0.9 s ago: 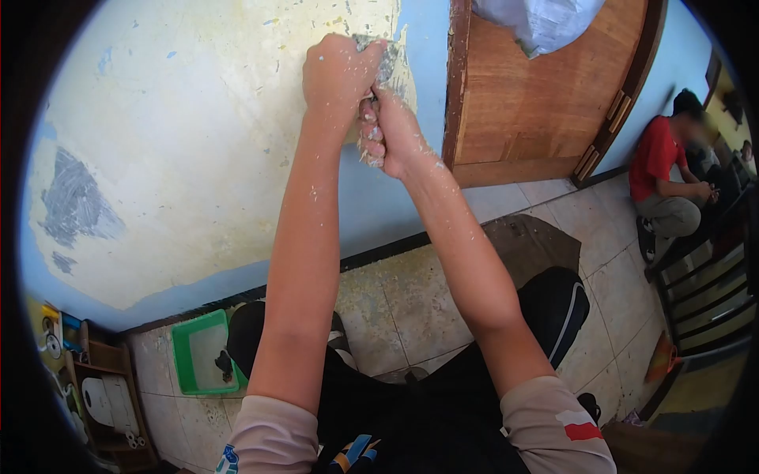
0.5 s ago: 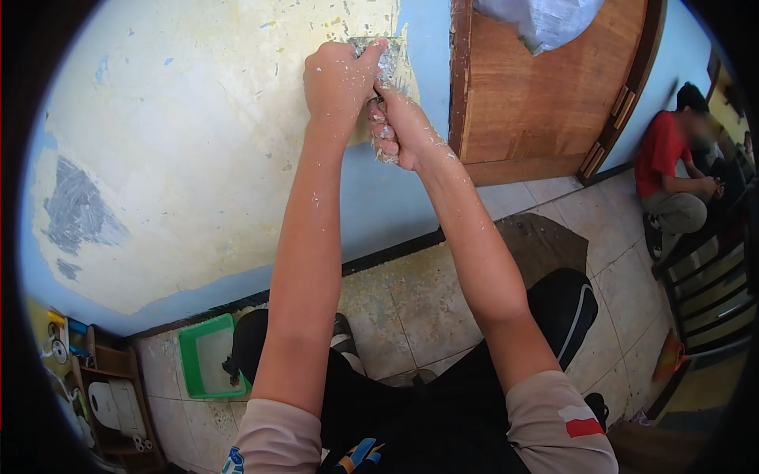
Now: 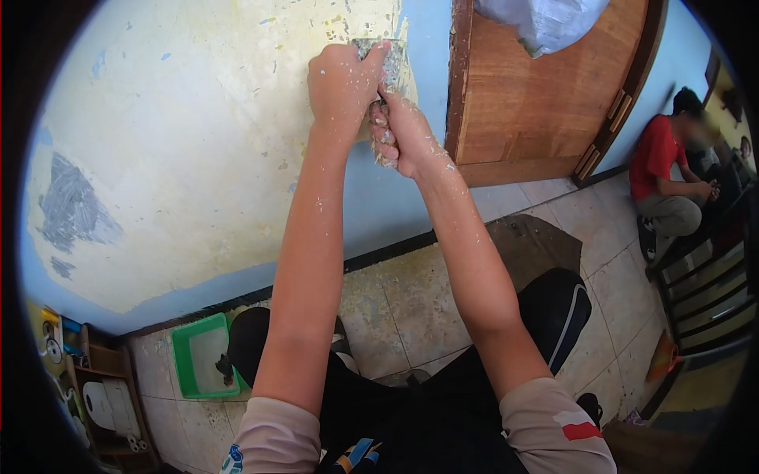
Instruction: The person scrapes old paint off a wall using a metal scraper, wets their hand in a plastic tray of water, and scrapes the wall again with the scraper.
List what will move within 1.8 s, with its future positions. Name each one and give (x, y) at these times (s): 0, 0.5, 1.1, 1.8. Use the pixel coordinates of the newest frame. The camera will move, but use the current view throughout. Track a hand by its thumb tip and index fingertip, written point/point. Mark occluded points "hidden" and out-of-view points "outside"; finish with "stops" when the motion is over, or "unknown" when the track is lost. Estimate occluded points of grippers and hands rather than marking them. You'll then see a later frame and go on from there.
metal paint scraper: (387, 69) (390, 51) (389, 75) (384, 80)
left hand: (388, 45)/(366, 73) (394, 33)/(368, 68) (386, 51)/(373, 85) (384, 60)/(373, 95)
right hand: (384, 71)/(385, 112) (389, 54)/(388, 92) (386, 72)/(392, 117) (382, 83)/(391, 127)

